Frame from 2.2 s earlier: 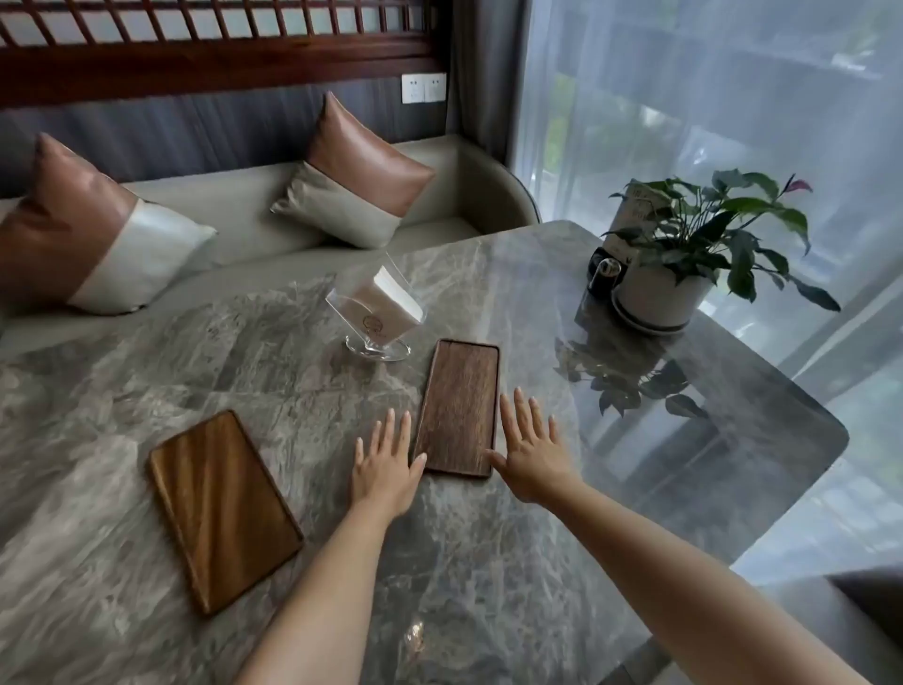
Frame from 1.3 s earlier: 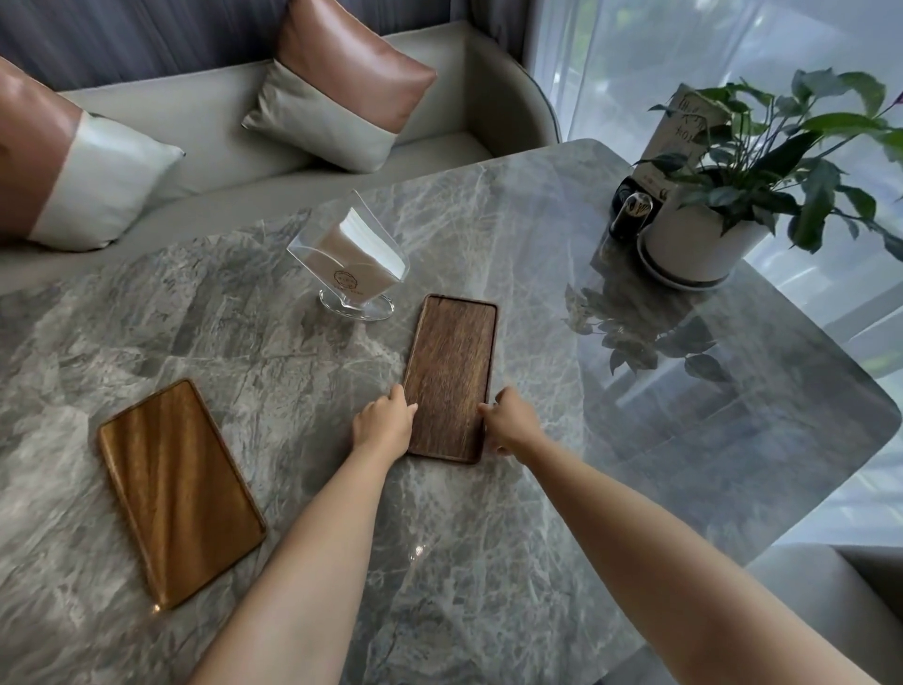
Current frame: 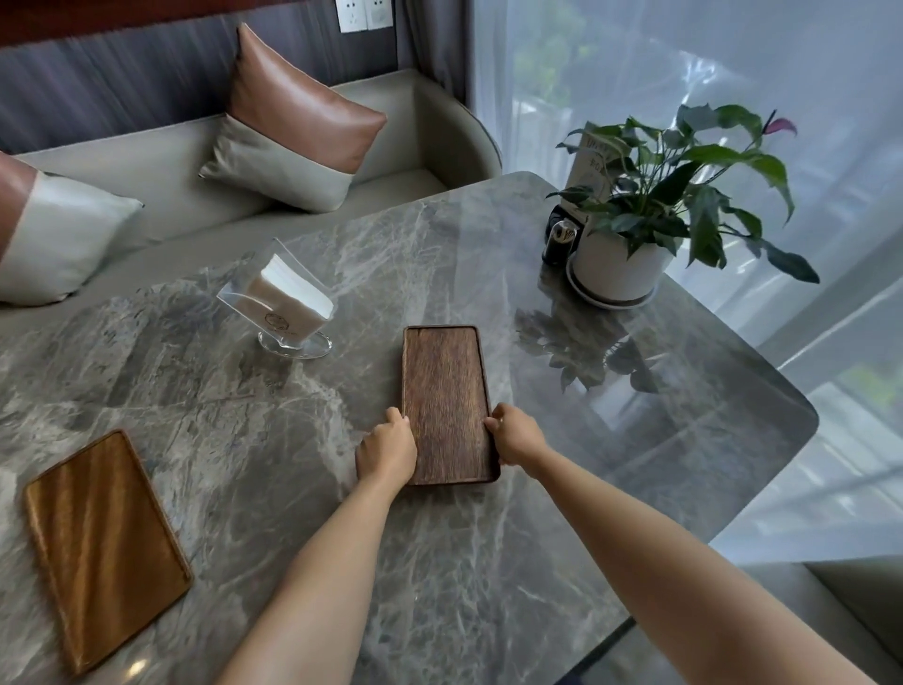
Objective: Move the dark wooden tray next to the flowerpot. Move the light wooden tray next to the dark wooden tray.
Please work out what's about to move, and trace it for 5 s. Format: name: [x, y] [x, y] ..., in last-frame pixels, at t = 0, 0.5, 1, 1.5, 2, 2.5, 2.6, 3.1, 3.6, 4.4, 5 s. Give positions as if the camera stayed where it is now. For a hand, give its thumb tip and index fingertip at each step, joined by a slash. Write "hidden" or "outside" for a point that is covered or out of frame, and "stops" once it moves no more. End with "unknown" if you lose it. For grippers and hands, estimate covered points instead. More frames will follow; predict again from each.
dark wooden tray: [447, 403] [524, 355] [553, 327] [559, 321] stops
light wooden tray: [107, 547] [107, 547] [107, 547] [107, 547] [107, 547] [107, 547] [107, 547] [107, 547] [107, 547] [135, 535] [146, 533]
left hand: [400, 415]/[392, 425] [493, 370]/[479, 381] [534, 342]/[521, 352] [543, 337]/[528, 344] [550, 338]/[534, 345] [514, 311]/[487, 299] [491, 306]/[463, 279] [273, 366]/[222, 328] [26, 504]/outside [47, 471]/[33, 459] [25, 484]/[7, 495]
right hand: [486, 413]/[492, 425] [564, 355]/[567, 367] [594, 322]/[591, 328] [601, 315]/[599, 322] [614, 312]/[606, 313] [582, 284]/[591, 264] [561, 280]/[572, 245] [352, 325]/[360, 260] [114, 464]/[131, 387] [168, 556]/[190, 557] [212, 547]/[209, 559]

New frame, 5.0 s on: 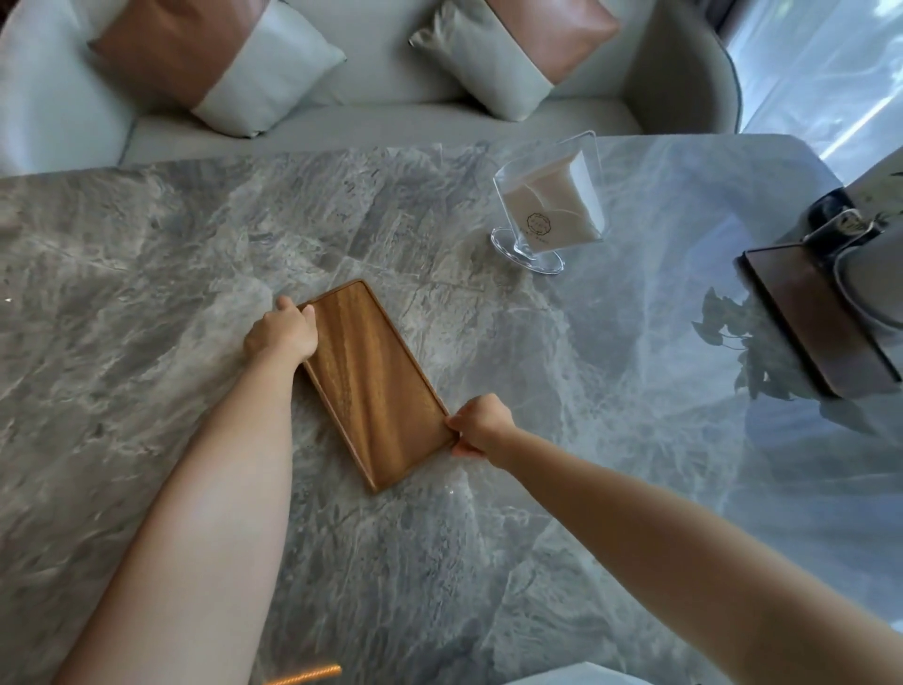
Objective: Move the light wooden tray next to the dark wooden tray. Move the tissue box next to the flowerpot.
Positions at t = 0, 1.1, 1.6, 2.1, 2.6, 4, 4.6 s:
light wooden tray: [375, 384] [730, 282] [753, 323] [744, 331] stops
left hand: [302, 304]/[276, 308] [675, 171]/[627, 180] [709, 236]/[668, 238] [700, 254]/[662, 250] [705, 260]/[667, 251] [621, 149]/[607, 97] [527, 178]/[503, 155]
right hand: [449, 420]/[459, 430] [816, 332]/[836, 352] [834, 367]/[855, 380] [822, 373]/[847, 382] [824, 375]/[837, 384] [667, 191]/[713, 118] [574, 232]/[605, 157]

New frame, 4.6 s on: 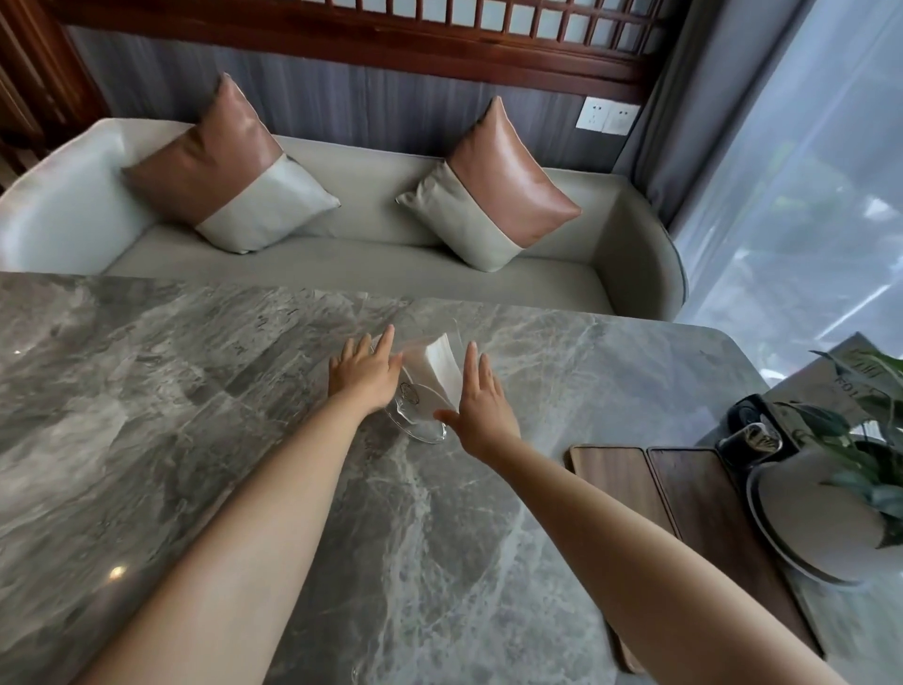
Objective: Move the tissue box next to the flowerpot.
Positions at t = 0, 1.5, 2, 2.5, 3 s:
clear acrylic tissue holder: [426, 384] outside outside outside outside
left hand: [397, 347]/[385, 321] [873, 549]/[809, 468] outside outside outside
right hand: [432, 410]/[474, 341] outside outside outside outside

